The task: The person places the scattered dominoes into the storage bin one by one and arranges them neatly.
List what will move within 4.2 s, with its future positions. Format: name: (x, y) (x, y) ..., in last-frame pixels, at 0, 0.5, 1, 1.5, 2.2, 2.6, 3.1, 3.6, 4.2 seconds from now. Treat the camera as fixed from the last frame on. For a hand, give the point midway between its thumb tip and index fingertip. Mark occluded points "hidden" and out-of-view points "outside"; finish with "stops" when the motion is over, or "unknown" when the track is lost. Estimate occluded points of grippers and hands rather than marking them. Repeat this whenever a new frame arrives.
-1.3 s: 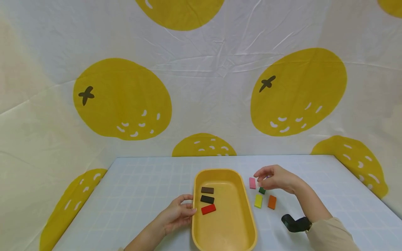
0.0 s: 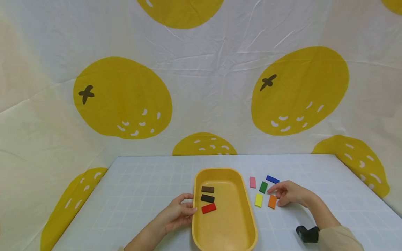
orange domino: (273, 202) (272, 203) (273, 203) (274, 203) (264, 193) (252, 181) (243, 173) (231, 173) (226, 171)
right hand: (273, 201) (274, 206) (276, 206) (277, 206) (266, 195) (254, 183) (245, 176) (233, 175) (228, 174)

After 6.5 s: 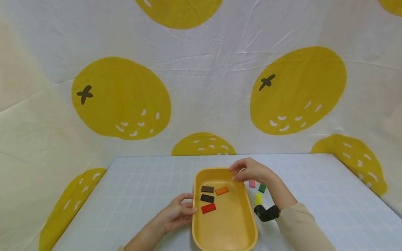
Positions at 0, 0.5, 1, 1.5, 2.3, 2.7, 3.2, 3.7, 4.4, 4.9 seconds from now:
yellow domino: (258, 199) (258, 199) (258, 199) (257, 202) (260, 204) (262, 196) (258, 188) (253, 181) (236, 174) (228, 174)
right hand: (232, 177) (251, 185) (260, 195) (258, 202) (263, 208) (264, 200) (261, 192) (255, 186) (239, 178) (230, 177)

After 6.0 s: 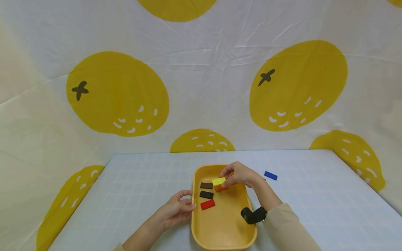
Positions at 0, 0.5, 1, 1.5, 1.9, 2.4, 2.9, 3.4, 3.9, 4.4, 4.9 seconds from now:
yellow domino: (219, 181) (219, 191) (219, 194) stops
blue domino: (271, 176) (271, 176) (271, 176) (271, 176) (271, 176) (271, 176) (271, 176) (270, 174) (273, 174) (264, 166) (248, 162)
right hand: (221, 184) (222, 193) (220, 194) (232, 171) (257, 171) (280, 178) (277, 179) (273, 179) (276, 179) (267, 170) (249, 165)

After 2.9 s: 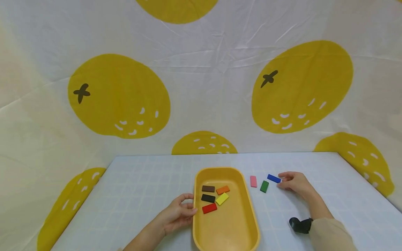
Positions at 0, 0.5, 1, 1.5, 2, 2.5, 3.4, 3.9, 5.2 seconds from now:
blue domino: (274, 178) (274, 178) (276, 178) (267, 169) (250, 165) (238, 169) (219, 184) (213, 197) (209, 220)
right hand: (280, 182) (276, 182) (279, 182) (270, 173) (251, 168) (239, 172) (221, 188) (214, 200) (211, 213)

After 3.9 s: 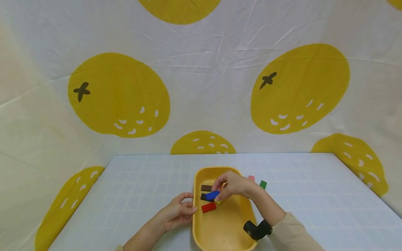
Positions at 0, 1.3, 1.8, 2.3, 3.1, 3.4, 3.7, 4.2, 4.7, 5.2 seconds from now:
blue domino: (213, 196) (209, 218) stops
green domino: (263, 185) (263, 185) (263, 185) (263, 185) (263, 185) (262, 187) (261, 192) (262, 195) (264, 194) (261, 188)
right hand: (214, 199) (210, 212) (219, 190) (254, 177) (264, 186) (263, 188) (263, 196) (263, 199) (265, 198) (261, 192)

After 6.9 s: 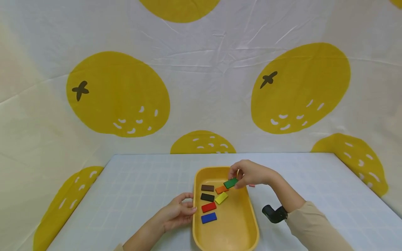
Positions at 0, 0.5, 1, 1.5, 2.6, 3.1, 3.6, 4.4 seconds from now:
green domino: (231, 183) (224, 184) (222, 188) (224, 193) (230, 210) stops
right hand: (233, 187) (226, 189) (224, 193) (226, 198) (231, 185) (253, 178) (255, 182) (255, 188)

